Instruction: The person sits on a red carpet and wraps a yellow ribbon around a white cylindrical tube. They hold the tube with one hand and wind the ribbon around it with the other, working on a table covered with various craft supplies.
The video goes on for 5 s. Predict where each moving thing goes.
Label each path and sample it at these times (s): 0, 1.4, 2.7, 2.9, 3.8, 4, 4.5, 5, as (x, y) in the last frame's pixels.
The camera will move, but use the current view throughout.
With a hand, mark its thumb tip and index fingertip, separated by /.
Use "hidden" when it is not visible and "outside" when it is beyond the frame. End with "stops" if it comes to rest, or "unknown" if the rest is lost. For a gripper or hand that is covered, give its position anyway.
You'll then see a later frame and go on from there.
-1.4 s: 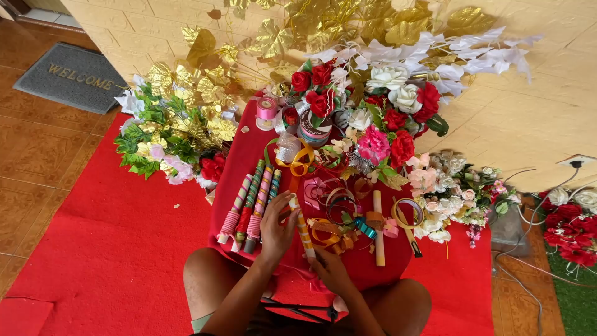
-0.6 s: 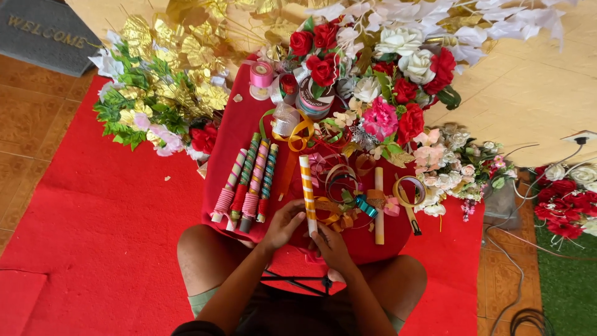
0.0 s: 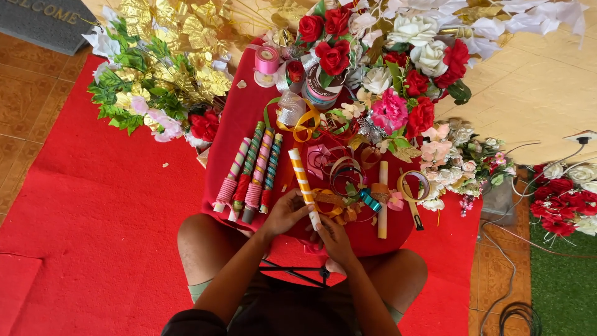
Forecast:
white tube with yellow stripes: (305, 189) (295, 191) (304, 189) (300, 192) (295, 197) (296, 200) stops
left hand: (315, 209)/(313, 198) (313, 218)/(307, 199) (313, 213)/(312, 193) (304, 202)/(308, 191) (296, 194)/(300, 187) (298, 197)/(303, 190) (299, 197)/(304, 190) (301, 198)/(308, 191)
right hand: (318, 223)/(311, 214) (318, 222)/(316, 213) (321, 222)/(315, 214) (325, 221)/(316, 214) (326, 221)/(318, 213) (325, 221)/(320, 213) (325, 220)/(321, 213) (335, 215)/(325, 213)

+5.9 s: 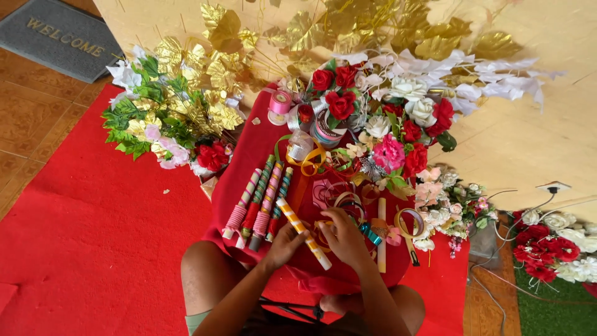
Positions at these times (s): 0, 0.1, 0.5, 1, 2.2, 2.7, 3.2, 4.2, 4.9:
white tube with yellow stripes: (304, 233) (306, 235) (304, 235) (304, 235) (318, 261) (321, 261) (330, 270) (324, 266) (318, 260)
loose yellow ribbon: (312, 161) (312, 161) (312, 161) (365, 128) (337, 247) (333, 261) (342, 267) (339, 270) (343, 265)
left hand: (310, 233)/(311, 226) (311, 235)/(312, 228) (311, 234)/(312, 227) (309, 234)/(311, 227) (329, 255)/(329, 255) (336, 267)/(339, 259) (343, 282)/(343, 275) (334, 264)/(333, 259) (326, 258)/(323, 245)
right hand: (320, 223)/(322, 212) (313, 212)/(311, 202) (299, 188)/(305, 176) (381, 135)/(384, 110) (342, 277)/(339, 263) (351, 265)/(329, 259) (352, 258)/(351, 252) (356, 264)/(353, 262) (359, 262)/(355, 263)

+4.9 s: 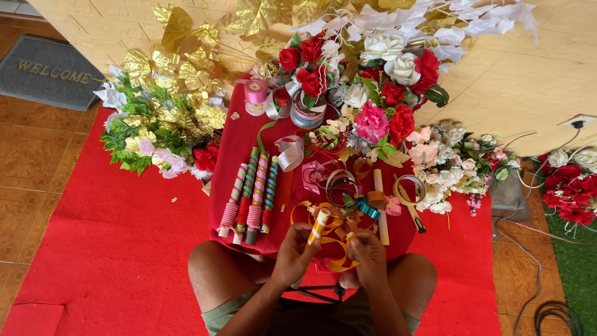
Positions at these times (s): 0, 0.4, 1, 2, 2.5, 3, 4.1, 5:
white tube with yellow stripes: (311, 245) (320, 251) (320, 255) (322, 252) (320, 250) (313, 249) (312, 250) (302, 255)
loose yellow ribbon: (340, 245) (320, 231) (322, 231) (320, 224) (321, 223) (318, 222) (323, 230) (323, 235)
left hand: (318, 242)/(314, 229) (328, 252)/(324, 239) (331, 258)/(324, 244) (332, 256)/(325, 238) (327, 253)/(335, 239) (321, 250)/(331, 233) (322, 250)/(330, 229) (321, 251)/(322, 228)
right hand: (353, 240)/(350, 242) (337, 239)/(337, 238) (337, 238)/(341, 218) (339, 240)/(339, 227) (337, 240)/(339, 227) (333, 240)/(334, 226) (331, 244)/(330, 227) (332, 238)/(333, 229)

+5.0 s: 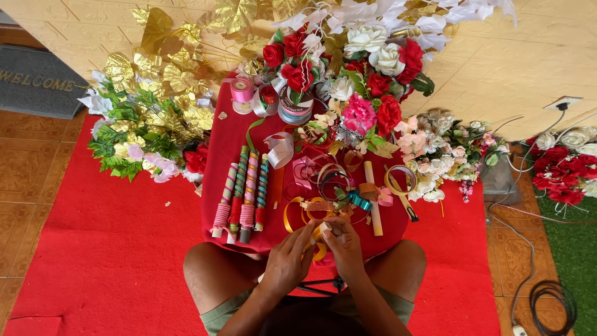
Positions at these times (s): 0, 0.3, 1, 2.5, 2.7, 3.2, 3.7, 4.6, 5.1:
white tube with yellow stripes: (296, 250) (300, 249) (300, 254) (305, 262) (305, 261) (302, 262) (300, 253) (275, 239) (241, 238)
loose yellow ribbon: (315, 229) (316, 234) (319, 236) (320, 234) (320, 234) (320, 232) (319, 234) (309, 229) (289, 234)
left hand: (314, 245)/(313, 222) (316, 247)/(313, 227) (312, 242)/(310, 231) (313, 244)/(316, 235) (310, 241)/(317, 235) (314, 246)/(313, 237) (305, 239)/(313, 232) (280, 226)/(282, 218) (244, 231)/(247, 216)
right hand: (325, 231)/(325, 222) (325, 230)/(325, 223) (324, 238)/(327, 229) (322, 235)/(324, 236) (322, 237)/(322, 236) (320, 237)/(321, 237) (325, 238)/(325, 239) (335, 240)/(334, 242) (332, 251)/(329, 249)

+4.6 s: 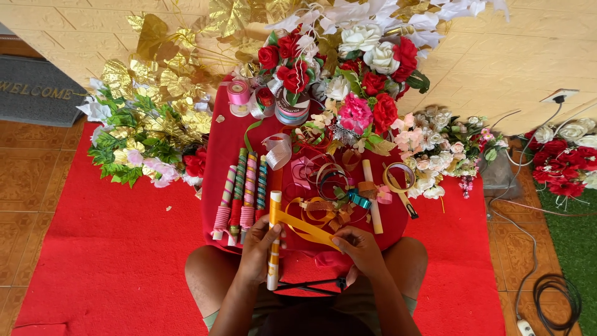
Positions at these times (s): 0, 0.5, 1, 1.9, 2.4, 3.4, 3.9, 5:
white tube with yellow stripes: (274, 240) (240, 239) (224, 238) (260, 231) (266, 237) (272, 236) (272, 239) (282, 237)
loose yellow ribbon: (308, 229) (287, 235) (280, 233) (310, 223) (314, 228) (319, 230) (317, 232) (317, 226)
left hand: (279, 227)/(280, 218) (242, 233)/(245, 218) (223, 229)/(227, 217) (259, 221)/(263, 213) (268, 227)/(270, 212) (271, 224)/(273, 216) (273, 223)/(277, 220) (273, 224)/(277, 222)
right hand: (334, 239)/(333, 242) (331, 250)/(329, 248) (328, 249)/(326, 247) (356, 236)/(354, 236) (357, 237)/(355, 238) (358, 237)/(358, 236) (352, 237)/(352, 235) (296, 274)/(289, 277)

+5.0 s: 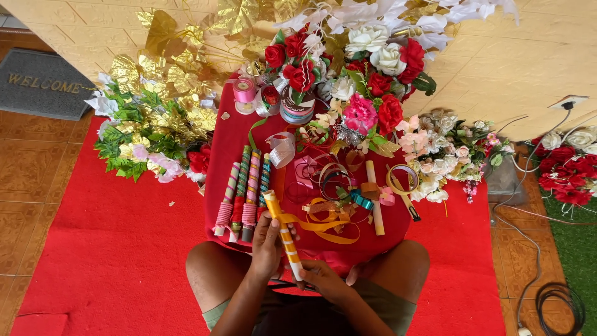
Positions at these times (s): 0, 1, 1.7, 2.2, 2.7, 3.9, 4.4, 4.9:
white tube with yellow stripes: (285, 235) (294, 231) (296, 234) (294, 234) (293, 232) (293, 243) (307, 260) (304, 256)
loose yellow ribbon: (319, 225) (322, 218) (322, 223) (321, 224) (321, 223) (321, 225) (321, 230) (316, 239)
left hand: (275, 221)/(279, 219) (283, 229)/(285, 219) (285, 230)/(288, 219) (287, 234)/(287, 221) (286, 231)/(286, 215) (293, 236)/(295, 219) (311, 252)/(317, 237) (311, 249)/(315, 237)
right hand: (297, 272)/(290, 275) (326, 253)/(322, 236) (329, 250)/(318, 248) (341, 241)/(317, 248) (328, 250)/(321, 242) (322, 255)/(314, 245) (316, 255)/(318, 243) (317, 253)/(323, 261)

